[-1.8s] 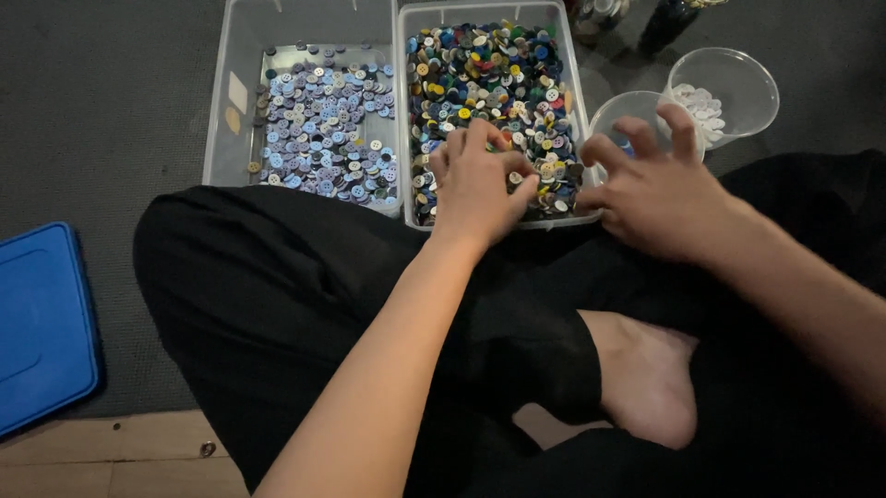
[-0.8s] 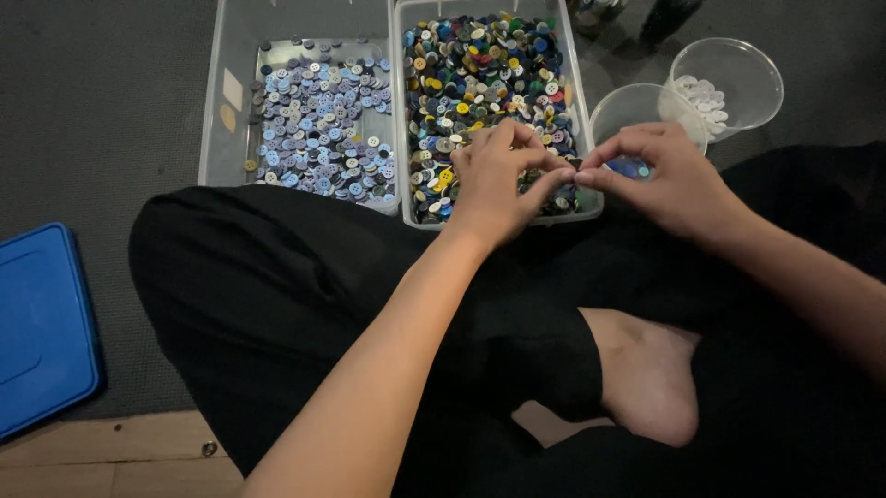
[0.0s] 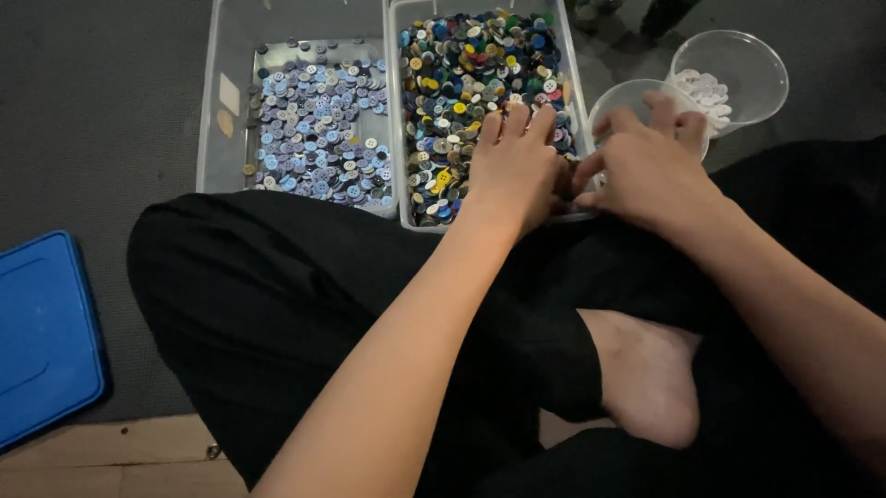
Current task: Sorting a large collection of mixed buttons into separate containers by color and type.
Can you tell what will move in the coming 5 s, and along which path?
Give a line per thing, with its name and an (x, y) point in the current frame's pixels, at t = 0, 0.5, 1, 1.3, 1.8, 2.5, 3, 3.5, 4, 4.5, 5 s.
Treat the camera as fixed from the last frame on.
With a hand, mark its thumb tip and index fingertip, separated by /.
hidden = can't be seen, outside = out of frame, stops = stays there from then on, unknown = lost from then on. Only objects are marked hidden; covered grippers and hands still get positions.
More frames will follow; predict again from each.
small blue button: hidden hidden hidden (536, 169) (541, 171) (554, 162) (560, 153) (562, 135) hidden hidden hidden
left hand: (548, 189)/(553, 176) (541, 193)/(526, 189) (534, 176)/(521, 179) (529, 173)/(519, 177) (533, 179)/(523, 178) (545, 166)/(535, 180) (557, 158)/(544, 169) (541, 133)/(544, 124) (539, 138)/(531, 148) (506, 167)/(507, 155) (485, 163)/(485, 151)
right hand: (586, 204)/(586, 194) (583, 202)/(588, 193) (583, 193)/(591, 186) (586, 195)/(582, 198) (552, 179)/(560, 187) (567, 149)/(576, 158) (552, 137)/(566, 159) (601, 98)/(563, 137) (626, 120)/(617, 120) (564, 192)/(574, 169) (551, 184)/(560, 166)

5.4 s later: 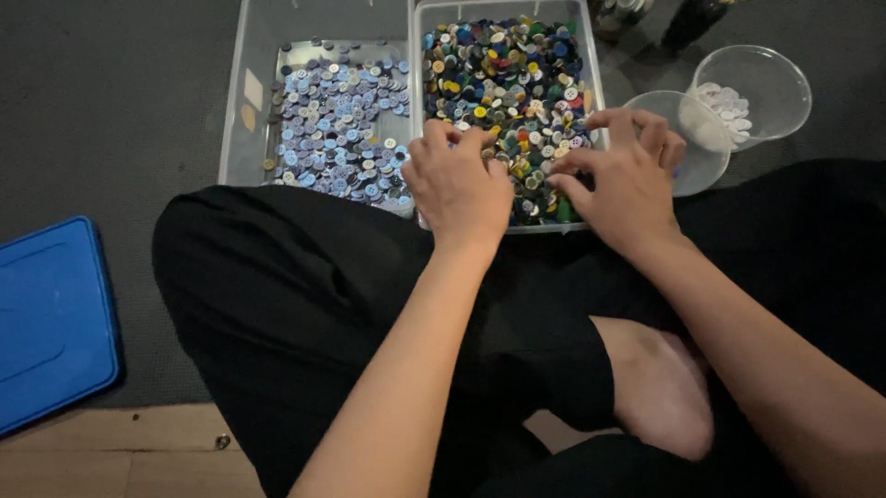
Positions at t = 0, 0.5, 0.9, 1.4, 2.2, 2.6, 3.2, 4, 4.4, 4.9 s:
dark blue button: hidden hidden hidden hidden hidden (579, 140) (574, 157) hidden hidden hidden
small blue button: hidden hidden hidden hidden hidden hidden hidden hidden (577, 179) (599, 151)
left hand: (490, 164)/(490, 149) (498, 132)/(493, 147) (545, 124)/(548, 148) (513, 148)/(504, 158) (518, 122)/(520, 125) (541, 134)/(532, 142) (570, 145)/(563, 148) (508, 183)/(501, 171) (520, 186)/(499, 167) (515, 185)/(505, 176)
right hand: (555, 182)/(563, 169) (646, 123)/(669, 116) (571, 143)/(577, 131) (644, 124)/(676, 102) (572, 149)/(585, 152) (574, 141)/(586, 139) (566, 168)/(568, 143) (564, 184)/(590, 186) (565, 189)/(579, 176) (600, 149)/(605, 146)

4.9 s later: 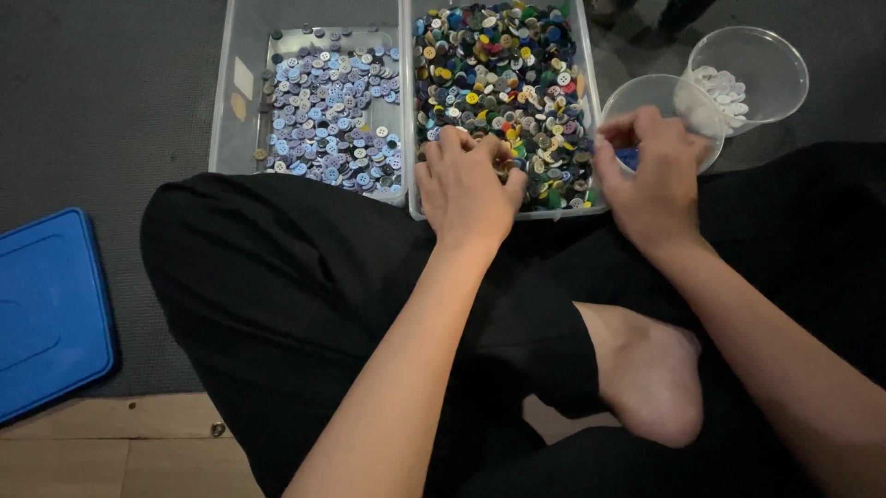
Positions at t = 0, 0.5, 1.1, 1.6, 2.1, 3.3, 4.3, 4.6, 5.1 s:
left hand: (512, 177)/(502, 168) (542, 162)/(524, 160) (538, 143)/(530, 146) (495, 161)/(502, 150) (489, 158)/(492, 151) (501, 166)/(505, 153) (454, 156)/(463, 135) (444, 193)/(457, 169) (434, 198)/(435, 195)
right hand: (598, 140)/(603, 138) (559, 172)/(556, 157) (611, 129)/(614, 129) (569, 185)/(576, 172) (570, 166)/(583, 164) (551, 199)/(566, 196) (658, 121)/(676, 142) (582, 162)/(599, 144) (519, 212)/(527, 200)

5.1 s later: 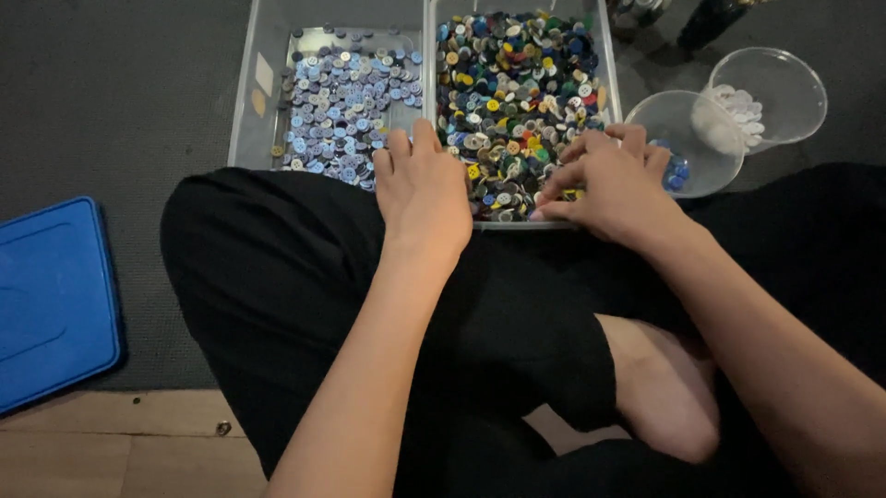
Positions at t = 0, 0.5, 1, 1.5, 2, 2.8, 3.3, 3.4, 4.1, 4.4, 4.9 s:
bright blue button: hidden (499, 146) (516, 137) (536, 143) hidden hidden hidden hidden hidden hidden hidden
left hand: (453, 199)/(454, 196) (495, 141)/(489, 175) (509, 146)/(509, 159) (516, 134)/(521, 162) (475, 145)/(464, 150) (479, 170)/(470, 177) (496, 143)/(496, 153) (506, 145)/(503, 156) (471, 168)/(468, 159) (492, 192)/(474, 180) (511, 149)/(506, 150)
right hand: (538, 216)/(546, 204) (650, 150)/(657, 156) (525, 137)/(521, 121) (554, 129)/(538, 136) (657, 128)/(651, 125) (539, 170)/(537, 168) (547, 139)/(545, 125) (542, 140)/(542, 129) (660, 110)/(659, 120) (694, 124)/(706, 110) (534, 155)/(525, 147)

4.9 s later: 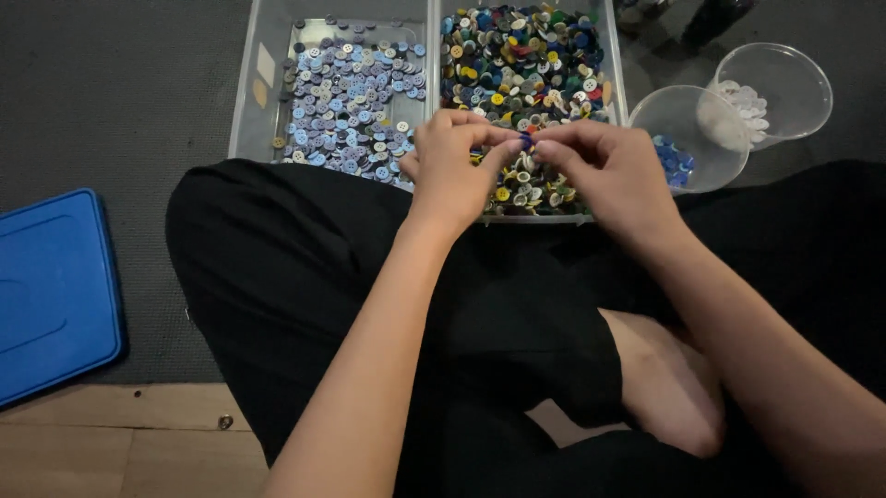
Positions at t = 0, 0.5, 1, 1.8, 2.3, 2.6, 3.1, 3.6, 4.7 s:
left hand: (519, 146)/(513, 147) (492, 172)/(489, 165) (497, 165)/(482, 173) (521, 152)/(513, 167) (540, 159)/(529, 170) (530, 158)/(522, 164) (498, 183)/(496, 149) (440, 188)/(434, 122) (487, 150)/(506, 119)
right hand: (542, 152)/(533, 144) (675, 120)/(681, 121) (572, 159)/(569, 152) (552, 175)/(546, 166) (552, 176)/(552, 181) (569, 166)/(574, 170) (689, 123)/(691, 148) (555, 223)/(552, 222) (579, 161)/(554, 156)

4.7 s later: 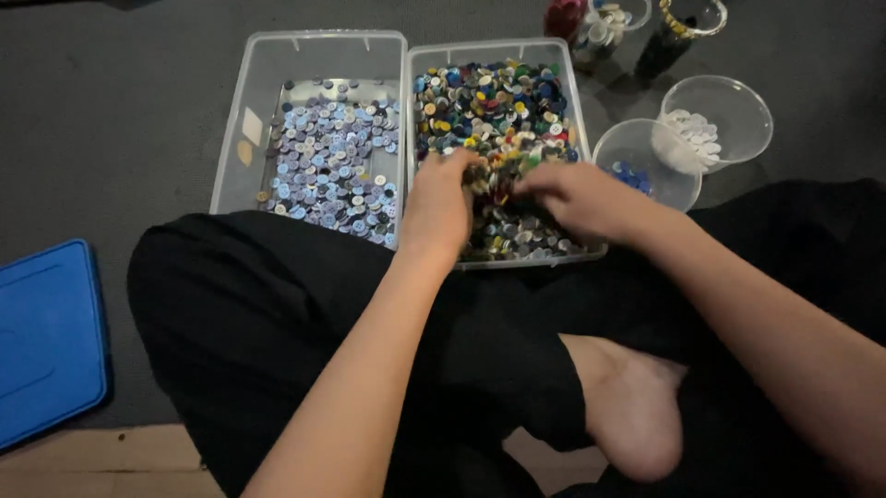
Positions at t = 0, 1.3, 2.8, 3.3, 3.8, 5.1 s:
left hand: (456, 192)/(474, 162) (449, 213)/(437, 206) (452, 216)/(447, 215) (481, 179)/(473, 199) (424, 194)/(418, 195) (510, 205)/(517, 194)
right hand: (544, 199)/(522, 195) (465, 222)/(469, 209) (517, 219)/(518, 216) (494, 203)/(488, 192) (636, 149)/(635, 157) (563, 198)/(562, 201)

